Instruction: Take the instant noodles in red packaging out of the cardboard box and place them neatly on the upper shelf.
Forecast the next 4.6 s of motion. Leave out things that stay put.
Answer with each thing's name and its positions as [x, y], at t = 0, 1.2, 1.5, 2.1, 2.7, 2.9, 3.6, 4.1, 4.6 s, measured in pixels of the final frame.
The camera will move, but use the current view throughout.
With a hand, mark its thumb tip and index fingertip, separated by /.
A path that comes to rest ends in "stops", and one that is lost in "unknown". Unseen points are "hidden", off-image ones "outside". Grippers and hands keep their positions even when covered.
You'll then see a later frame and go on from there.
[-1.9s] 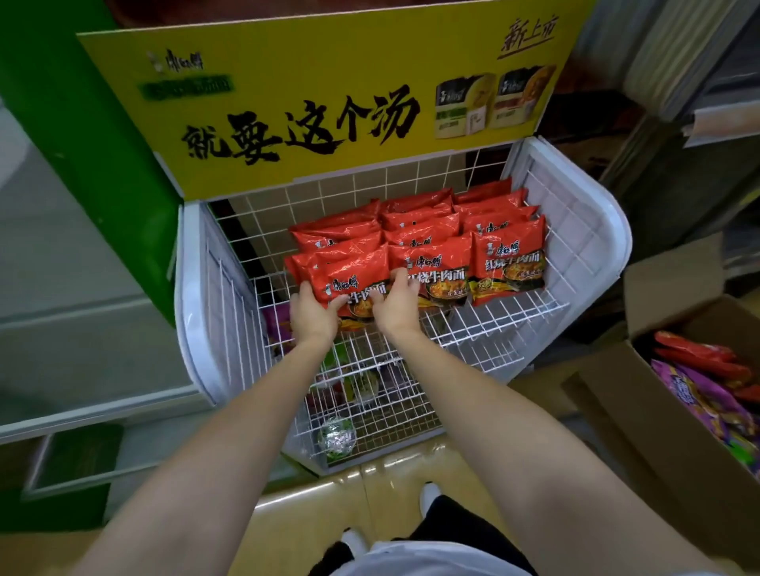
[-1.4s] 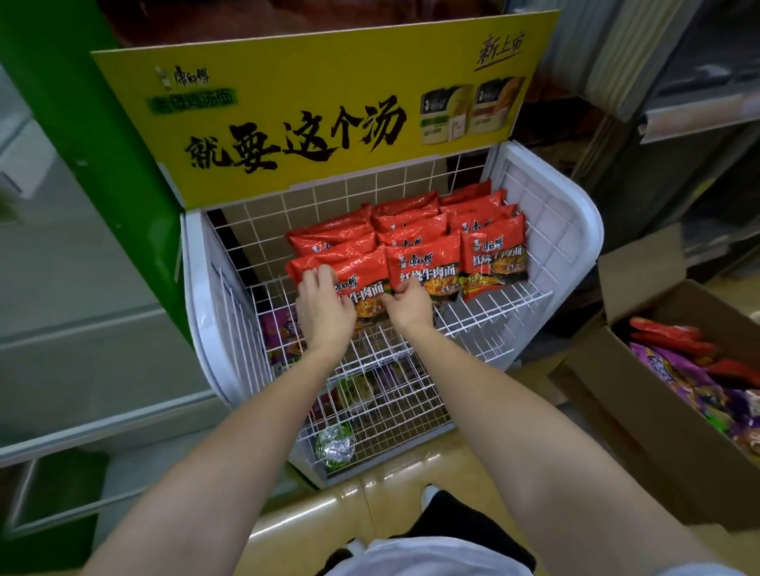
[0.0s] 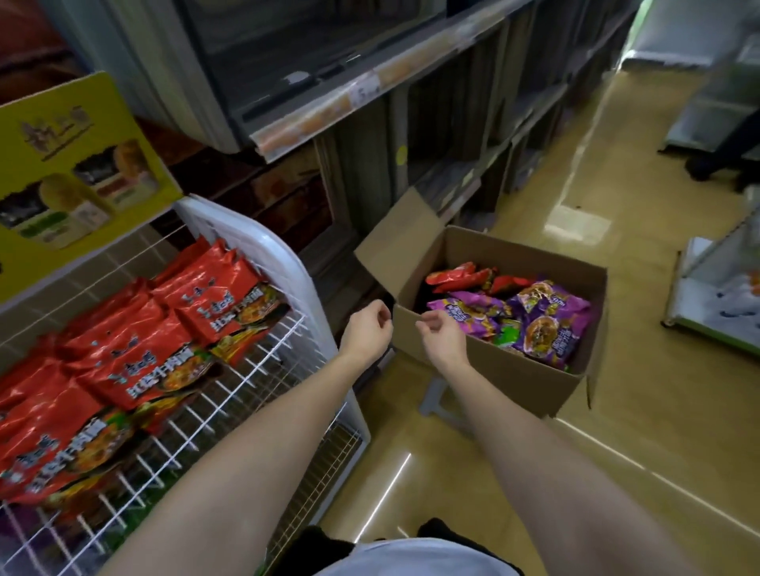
red instant noodle packet: [451, 274] [451, 274] [451, 274] [451, 274] [460, 266] [454, 265] [446, 272] [457, 263] [445, 289]
left hand: [389, 320]/[390, 319] [454, 265]/[453, 266] [463, 269]/[468, 271] [474, 280]/[473, 274] [460, 260]/[459, 256] [458, 244]/[457, 242] [445, 238]/[449, 241] [461, 229]/[464, 231] [457, 326]/[443, 289]
right hand: [421, 322]/[423, 318] [495, 274]/[496, 276] [502, 279]/[502, 273] [499, 282]/[496, 272] [490, 261]/[483, 259] [484, 261]/[478, 254] [443, 268]/[459, 254] [464, 265]/[469, 252] [460, 292]/[464, 289]

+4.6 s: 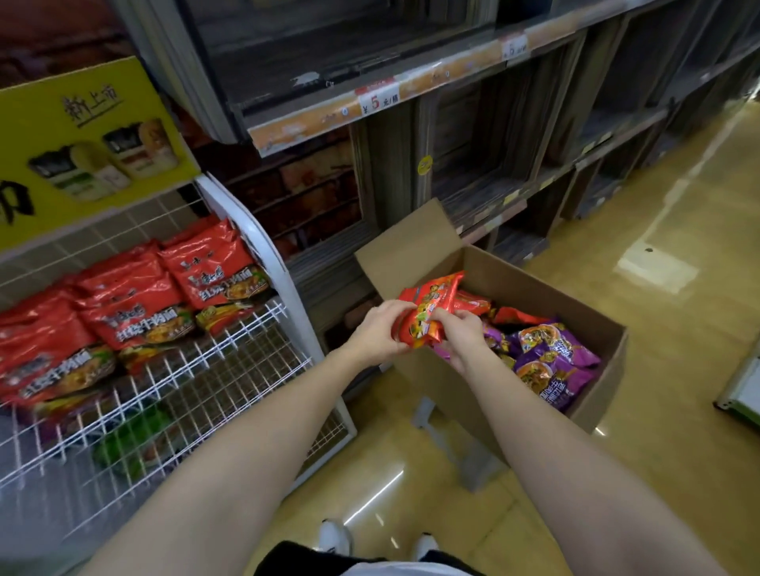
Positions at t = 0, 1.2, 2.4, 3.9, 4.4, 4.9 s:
red instant noodle packet: [427, 309] [129, 378] outside outside outside outside
left hand: [414, 350]/[414, 309] [96, 376]/[88, 353] outside outside outside outside
right hand: [427, 316]/[436, 314] [107, 373]/[115, 350] outside/[11, 292] [2, 374]/outside [15, 360]/outside [43, 356]/outside

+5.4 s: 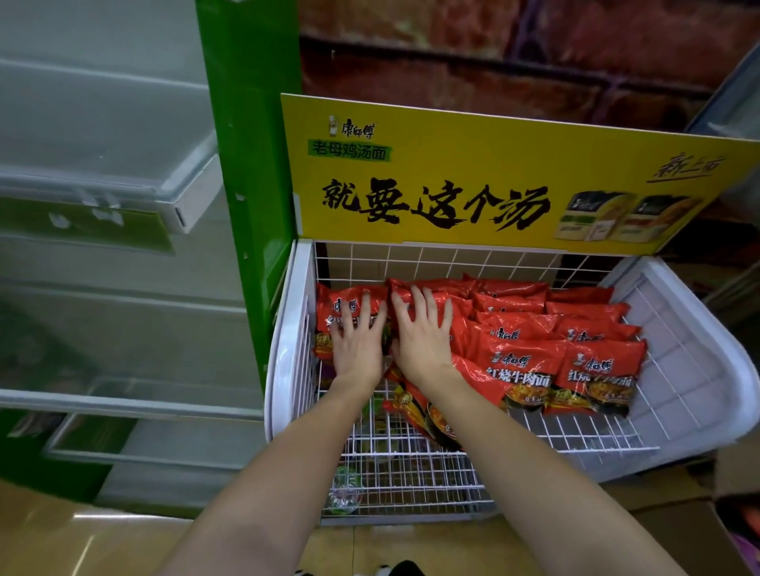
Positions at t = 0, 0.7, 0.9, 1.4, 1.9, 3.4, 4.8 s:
red instant noodle packet: [449, 400] [440, 389] [440, 394] [423, 357] [433, 363] [397, 324] [397, 324]
left hand: [372, 347]/[380, 295] [437, 381]/[416, 348] [424, 390]/[403, 354] [412, 371]/[394, 343] [416, 376]/[390, 355] outside outside
right hand: [402, 340]/[399, 290] [453, 345]/[463, 328] [470, 363]/[509, 361] [430, 362]/[456, 352] [448, 379]/[464, 367] outside outside

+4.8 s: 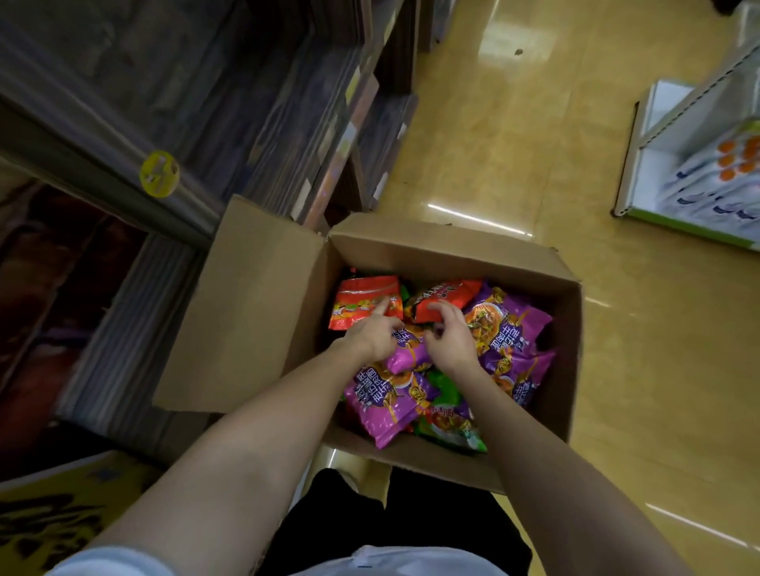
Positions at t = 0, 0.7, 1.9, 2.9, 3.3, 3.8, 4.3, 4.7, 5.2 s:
red instant noodle packet: [363, 302] [365, 304] [322, 459] outside outside outside outside outside outside
red instant noodle packet: [444, 298] [429, 309] [404, 436] outside outside outside outside outside outside
left hand: [391, 337]/[402, 322] [365, 305]/[360, 307] [291, 456]/[293, 453] outside outside outside outside outside outside
right hand: [428, 332]/[428, 305] [428, 317]/[421, 309] [399, 486]/[419, 492] outside outside outside outside outside outside

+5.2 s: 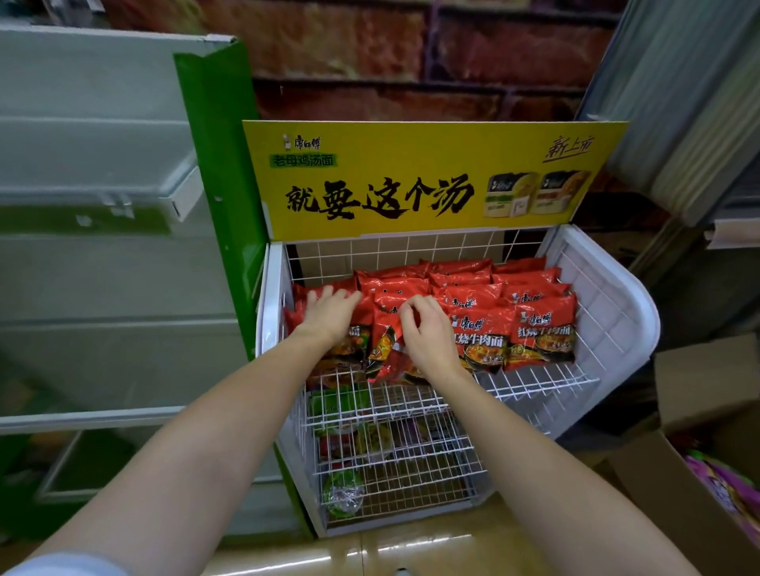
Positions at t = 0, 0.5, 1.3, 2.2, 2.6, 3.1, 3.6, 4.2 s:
red instant noodle packet: [387, 350] [385, 362] [382, 364] [400, 341] [411, 348] [434, 348] [476, 348] [548, 334]
left hand: [336, 320]/[355, 291] [335, 327]/[346, 292] [382, 351]/[378, 335] [387, 328]/[378, 322] [416, 345]/[423, 335] [420, 352]/[400, 322] [467, 352]/[436, 323] [530, 348]/[509, 327]
right hand: [407, 304]/[400, 315] [392, 322]/[391, 327] [403, 351]/[398, 321] [416, 336]/[439, 336] [410, 317]/[433, 319] [435, 337]/[449, 332] [487, 343]/[515, 352] [571, 336]/[571, 338]

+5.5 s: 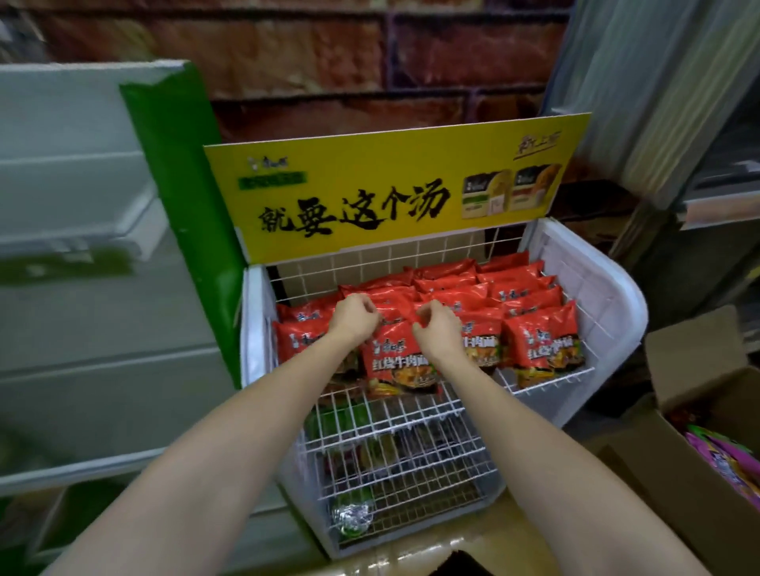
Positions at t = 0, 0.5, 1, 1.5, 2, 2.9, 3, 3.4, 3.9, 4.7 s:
red instant noodle packet: [305, 312] [305, 312] [305, 312] [305, 312] [305, 312] [305, 312] [305, 312] [319, 334] [328, 345] [329, 375]
red instant noodle packet: [306, 343] [306, 343] [322, 360] [350, 362] [439, 364] [478, 357] stops
left hand: [375, 314]/[376, 320] [331, 339]/[320, 319] [343, 354]/[331, 327] [374, 339]/[359, 328] [446, 354]/[436, 337] [465, 316]/[457, 320] [428, 298]/[426, 307] [327, 314]/[331, 317] [323, 327]/[322, 317] [338, 358]/[303, 322]
right hand: [415, 324]/[419, 316] [372, 326]/[384, 311] [361, 341]/[363, 322] [384, 339]/[376, 323] [468, 344]/[467, 331] [478, 304]/[473, 299] [451, 302]/[444, 295] [358, 320]/[350, 309] [348, 331]/[342, 305] [360, 330]/[352, 312]

